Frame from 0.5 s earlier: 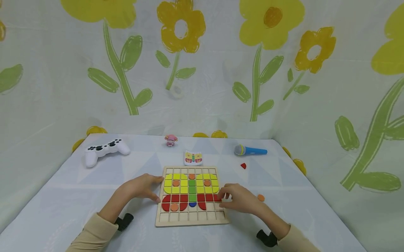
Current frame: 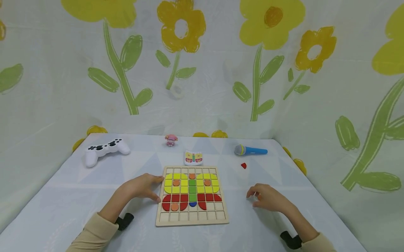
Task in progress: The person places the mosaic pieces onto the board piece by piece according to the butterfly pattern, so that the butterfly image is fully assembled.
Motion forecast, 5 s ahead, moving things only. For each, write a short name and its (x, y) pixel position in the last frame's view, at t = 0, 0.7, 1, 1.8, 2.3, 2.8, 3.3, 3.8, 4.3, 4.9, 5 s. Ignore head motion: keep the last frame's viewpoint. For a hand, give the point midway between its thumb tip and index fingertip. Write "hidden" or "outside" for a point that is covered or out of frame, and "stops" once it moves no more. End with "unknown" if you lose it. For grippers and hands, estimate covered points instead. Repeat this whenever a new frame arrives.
orange round mosaic piece: (261, 197) (261, 197) (262, 198) (247, 196) (219, 201) (211, 206) stops
right hand: (249, 203) (260, 201) (261, 201) (245, 197) (218, 202) (209, 206) (210, 204) (223, 187) (235, 178) (242, 168) (243, 168)

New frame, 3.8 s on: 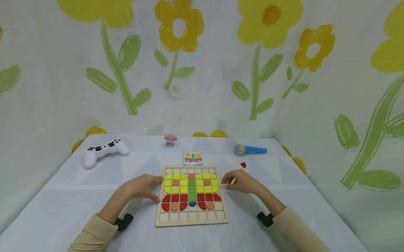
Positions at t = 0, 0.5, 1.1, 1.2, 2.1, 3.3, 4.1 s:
red quarter-circle mosaic piece: (243, 165) (243, 165) (243, 164) (243, 164) (245, 170) (222, 199) (218, 204)
right hand: (223, 187) (234, 178) (241, 167) (242, 167) (244, 173) (220, 201) (218, 206)

